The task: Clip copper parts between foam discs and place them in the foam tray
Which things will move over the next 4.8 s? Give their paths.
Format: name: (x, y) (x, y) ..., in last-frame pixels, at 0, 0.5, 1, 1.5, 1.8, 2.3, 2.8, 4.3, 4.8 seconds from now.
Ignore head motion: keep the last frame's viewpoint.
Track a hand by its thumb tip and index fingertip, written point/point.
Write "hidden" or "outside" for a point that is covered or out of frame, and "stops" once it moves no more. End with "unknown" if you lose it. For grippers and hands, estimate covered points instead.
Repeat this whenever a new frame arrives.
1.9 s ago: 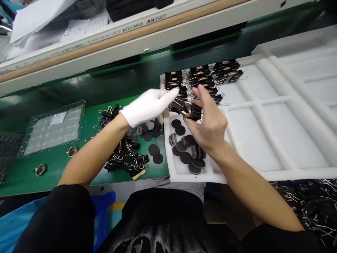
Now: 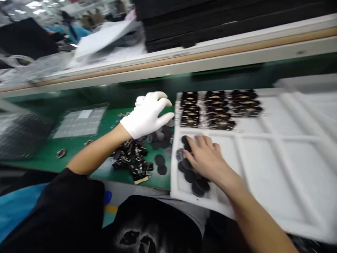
copper ring part: (88, 143) (88, 143) (90, 140) (161, 136) (159, 136) (161, 144) (174, 143) (166, 162) (177, 137)
dark foam disc: hidden (193, 143) (191, 141) (189, 137) (179, 132) (162, 144) (176, 144) hidden (179, 137)
black binder clip: hidden hidden hidden hidden hidden hidden hidden (166, 154) (167, 142)
left hand: (169, 114)/(167, 106) (84, 150)/(78, 143) (97, 143)/(84, 132) (161, 141)/(167, 127) (160, 143)/(164, 123) (163, 151)/(170, 132) (125, 120)/(123, 115) (164, 165)/(145, 157) (163, 149)/(147, 155)

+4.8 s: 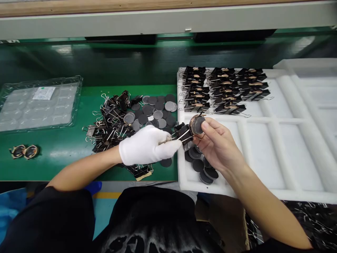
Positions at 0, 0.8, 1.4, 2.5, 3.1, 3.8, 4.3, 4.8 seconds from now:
copper ring part: (197, 126) (208, 126) (210, 127) (185, 144) (189, 148) (200, 147) (195, 149) (208, 137)
dark foam disc: (199, 126) (210, 127) hidden (187, 147) (190, 150) (201, 150) (196, 151) hidden
black binder clip: (184, 134) (206, 138) (211, 139) hidden (196, 161) (213, 148) (211, 149) hidden
black binder clip: hidden hidden (124, 100) (176, 130) (178, 136) (186, 149) (184, 151) (197, 134)
left hand: (181, 143)/(157, 150) (154, 120)/(140, 125) (121, 98)/(115, 99) (167, 122)/(153, 133) (175, 148)/(150, 144) (177, 160)/(156, 153) (178, 160)/(157, 155) (202, 122)/(181, 147)
right hand: (199, 121)/(195, 122) (208, 119)/(205, 125) (211, 117)/(206, 126) (185, 149)/(175, 146) (189, 149)/(183, 151) (198, 156)/(191, 153) (197, 156)/(187, 153) (207, 132)/(198, 126)

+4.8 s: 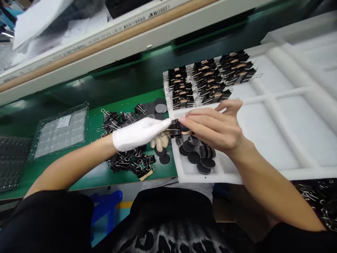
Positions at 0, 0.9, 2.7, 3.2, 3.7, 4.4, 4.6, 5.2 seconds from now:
copper ring part: (185, 129) hidden hidden hidden hidden (241, 85) stops
copper ring part: (56, 170) (56, 170) (85, 160) (87, 157) (74, 151) (163, 123) (165, 126) (172, 130)
dark foam disc: hidden hidden hidden hidden (174, 122) (155, 126) (158, 127) (164, 131)
left hand: (173, 118)/(165, 142) (246, 79)/(237, 75) (96, 158)/(74, 155) (94, 155)/(81, 155) (79, 145)/(84, 145) (155, 128)/(161, 114) (160, 132)/(162, 117) (114, 125)/(109, 126)

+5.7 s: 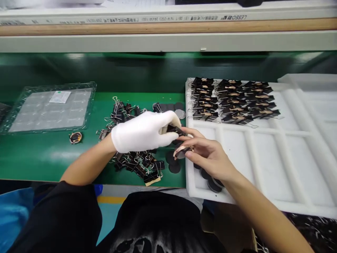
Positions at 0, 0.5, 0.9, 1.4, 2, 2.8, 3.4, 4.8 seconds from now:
copper ring part: (182, 151) (195, 153) (198, 156) (210, 136) (208, 137) (220, 124) (211, 137) (202, 160)
dark foam disc: (183, 153) (197, 155) (199, 159) (210, 137) (208, 138) (220, 125) (212, 137) hidden
black binder clip: (176, 131) (192, 138) (192, 143) (193, 143) (196, 141) (215, 136) (208, 151) (214, 161)
black binder clip: hidden hidden hidden (149, 116) (149, 116) (161, 105) (194, 129) (189, 162)
left hand: (171, 135)/(176, 130) (188, 161)/(161, 147) (190, 159)/(163, 149) (189, 152)/(164, 151) (190, 150)/(171, 152) (164, 108)/(154, 109) (190, 138)/(168, 143) (182, 170)/(158, 168)
right hand: (184, 153)/(180, 148) (197, 154)/(192, 151) (197, 160)/(192, 156) (212, 133)/(205, 132) (207, 137)/(200, 134) (219, 123)/(209, 125) (211, 138)/(200, 140) (198, 171)/(196, 170)

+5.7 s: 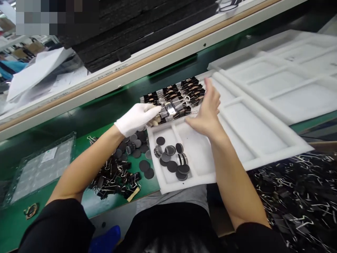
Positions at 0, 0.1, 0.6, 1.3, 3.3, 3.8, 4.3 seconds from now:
copper ring part: (171, 109) (186, 96) hidden hidden hidden hidden hidden
black binder clip: (178, 105) (191, 93) hidden hidden hidden hidden hidden
black binder clip: (164, 112) (181, 99) hidden hidden hidden hidden hidden
left hand: (166, 108)/(159, 119) (178, 103)/(170, 112) (202, 106)/(194, 104) (193, 111)/(191, 109) (15, 197)/(26, 186) (64, 192)/(61, 186) (79, 180)/(71, 175)
right hand: (188, 107)/(205, 80) (218, 96)/(230, 82) (238, 99)/(233, 94) (217, 101)/(220, 92) unknown

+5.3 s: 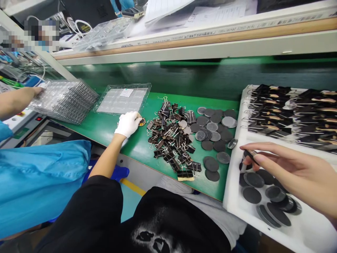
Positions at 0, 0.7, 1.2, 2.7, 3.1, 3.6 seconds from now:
copper ring part: (141, 122) (234, 129) (249, 141) (258, 164) (272, 150) (275, 142)
dark foam disc: (251, 157) (244, 142) (243, 147) hidden (272, 155) (274, 146)
black binder clip: hidden hidden hidden (246, 150) (246, 142) (250, 145)
left hand: (140, 118)/(139, 120) (223, 124)/(223, 122) (243, 149)/(258, 133) (248, 169)/(204, 147) (236, 152)/(205, 142) (240, 152)/(211, 149)
right hand: (252, 156)/(242, 149) (242, 143)/(254, 135) (237, 148)/(238, 141) (249, 163)/(241, 163) (269, 150)/(261, 150) (274, 144)/(267, 143)

